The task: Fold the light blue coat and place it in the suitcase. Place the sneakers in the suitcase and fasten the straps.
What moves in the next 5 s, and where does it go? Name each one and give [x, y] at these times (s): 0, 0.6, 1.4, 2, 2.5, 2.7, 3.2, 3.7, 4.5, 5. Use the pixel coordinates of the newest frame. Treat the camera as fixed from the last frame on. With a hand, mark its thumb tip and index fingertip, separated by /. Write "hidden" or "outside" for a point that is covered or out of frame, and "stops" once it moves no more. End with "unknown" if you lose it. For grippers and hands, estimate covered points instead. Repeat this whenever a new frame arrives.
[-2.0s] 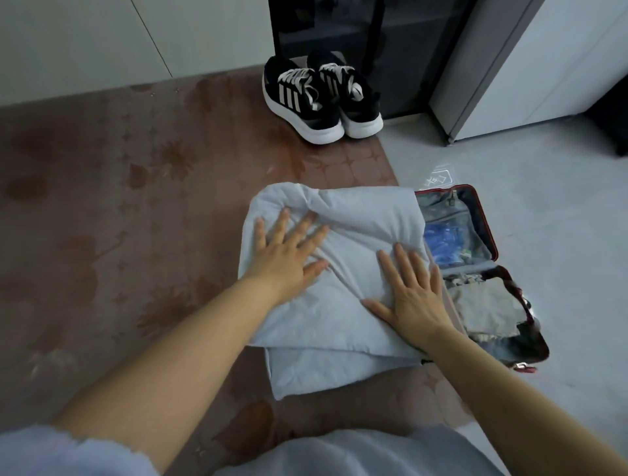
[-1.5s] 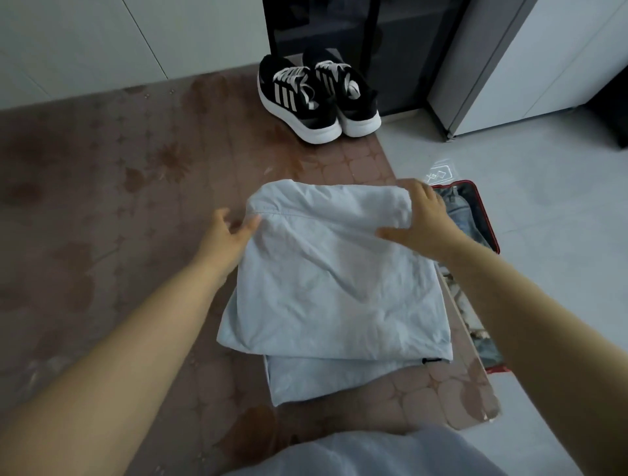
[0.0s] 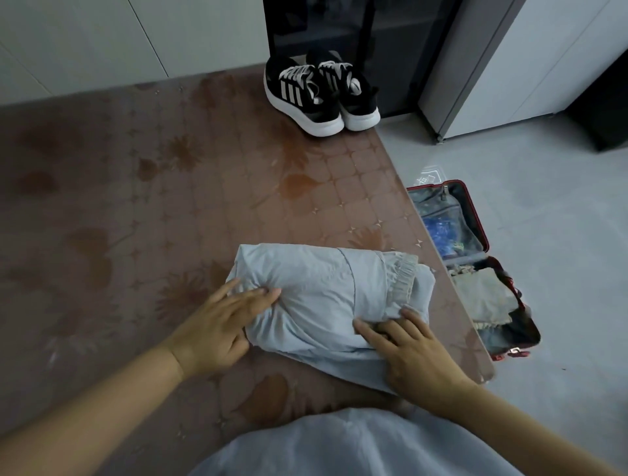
light blue coat: [329, 309] [329, 310] [447, 330] [557, 346] [448, 322] [434, 318] [436, 321] [443, 319] [444, 327] [444, 327]
left hand: [247, 327]/[280, 282] [316, 317]/[295, 275] [427, 318]/[388, 286] [552, 334]/[512, 318] [444, 320]/[421, 315] [420, 315]/[400, 301] [440, 325]/[430, 304] [437, 329]/[431, 302] [477, 337]/[453, 319] [584, 305]/[560, 271]
right hand: [389, 361]/[356, 319] [357, 320]/[374, 273] [513, 338]/[521, 297] [605, 344]/[602, 315] [478, 314]/[474, 297] [457, 316]/[454, 297] [455, 330]/[455, 303] [465, 320]/[461, 298] [494, 343]/[493, 315] [584, 314]/[578, 280]

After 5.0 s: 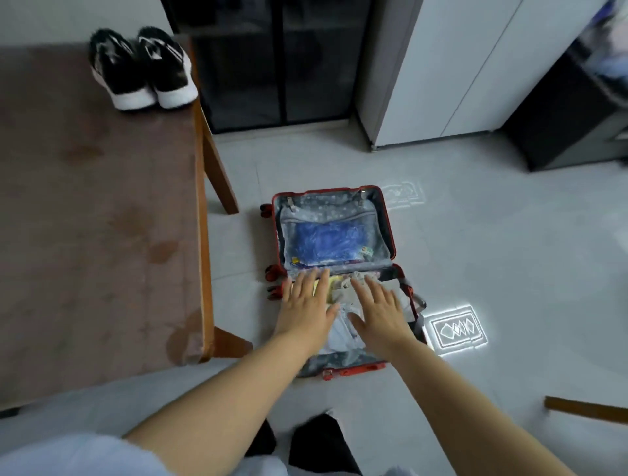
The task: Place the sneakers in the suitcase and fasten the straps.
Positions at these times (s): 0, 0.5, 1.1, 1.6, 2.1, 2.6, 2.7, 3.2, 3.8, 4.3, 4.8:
black sneaker with white stripes: [120, 71] [120, 71] [120, 71] [120, 65] [150, 101] [324, 248] [340, 286] [325, 351] stops
black sneaker with white stripes: [167, 67] [167, 67] [167, 67] [160, 59] [216, 109] [393, 249] [404, 283] [395, 341] [388, 345] [388, 345] [384, 354]
left hand: [335, 294]/[322, 259] [153, 194]/[139, 159] [114, 100]/[71, 66] [148, 71]/[94, 42] [134, 103]/[115, 79] [314, 241]/[314, 228] [333, 275]/[322, 262] [322, 338]/[315, 337] [310, 336]/[310, 338] [321, 375]/[307, 348] [315, 373]/[319, 345]
right hand: [348, 306]/[354, 272] [212, 217]/[221, 183] [157, 144]/[170, 111] [146, 78]/[172, 53] [198, 119]/[236, 102] [404, 259]/[413, 242] [420, 293]/[424, 274] [399, 339]/[411, 324] [395, 337]/[398, 332] [398, 334]/[405, 326] [413, 327]/[422, 327]

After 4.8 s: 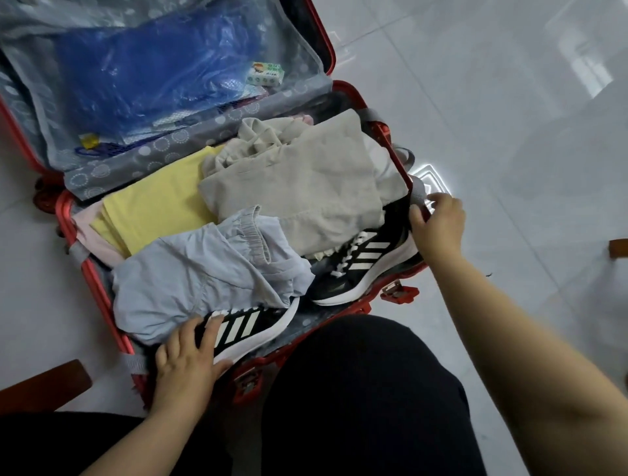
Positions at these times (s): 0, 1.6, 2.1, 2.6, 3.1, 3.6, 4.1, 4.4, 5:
gray buckle strap: [419, 194] [297, 162] [282, 208] [283, 210] [279, 210] [272, 208] [275, 206] [265, 208] [255, 199]
gray buckle strap: [78, 255] [78, 255] [106, 254] [89, 278] [136, 258] [143, 254] [150, 250] [151, 250] [184, 265]
left hand: [228, 378]/[214, 320] [108, 290]/[66, 291] [108, 316]/[133, 319] [95, 305]/[98, 284] [167, 286]/[180, 256] [194, 273]/[188, 240] [208, 257]/[199, 231] [197, 251]/[193, 224] [111, 217]/[68, 199]
right hand: [413, 205]/[428, 199] [290, 205]/[274, 154] [220, 264]/[220, 255] [220, 270]/[215, 247] [212, 259]/[214, 251] [209, 251]/[204, 240] [204, 240]/[199, 233] [178, 252]/[187, 206] [235, 261]/[223, 196]

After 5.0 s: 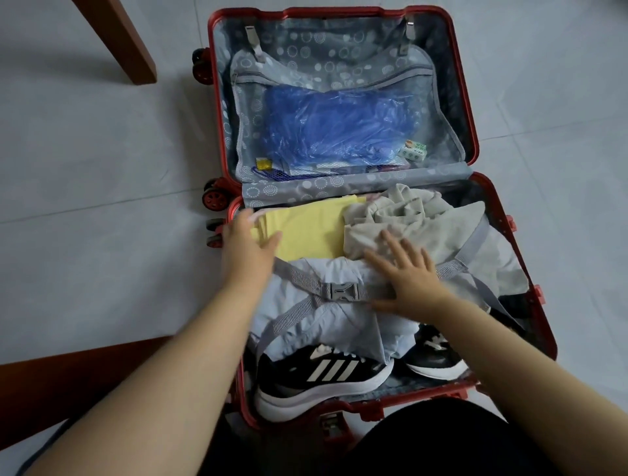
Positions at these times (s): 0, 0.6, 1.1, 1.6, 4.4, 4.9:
red hard-shell suitcase: [358, 191] [356, 188] [356, 185] [344, 189] hidden hidden
left hand: [281, 232]/[254, 208] [256, 153]/[217, 124] [265, 166]/[221, 122] [254, 135]/[217, 135] unknown
right hand: [360, 302]/[365, 241] [350, 281]/[368, 251] [367, 231]/[366, 215] [452, 132]/[469, 125] unknown

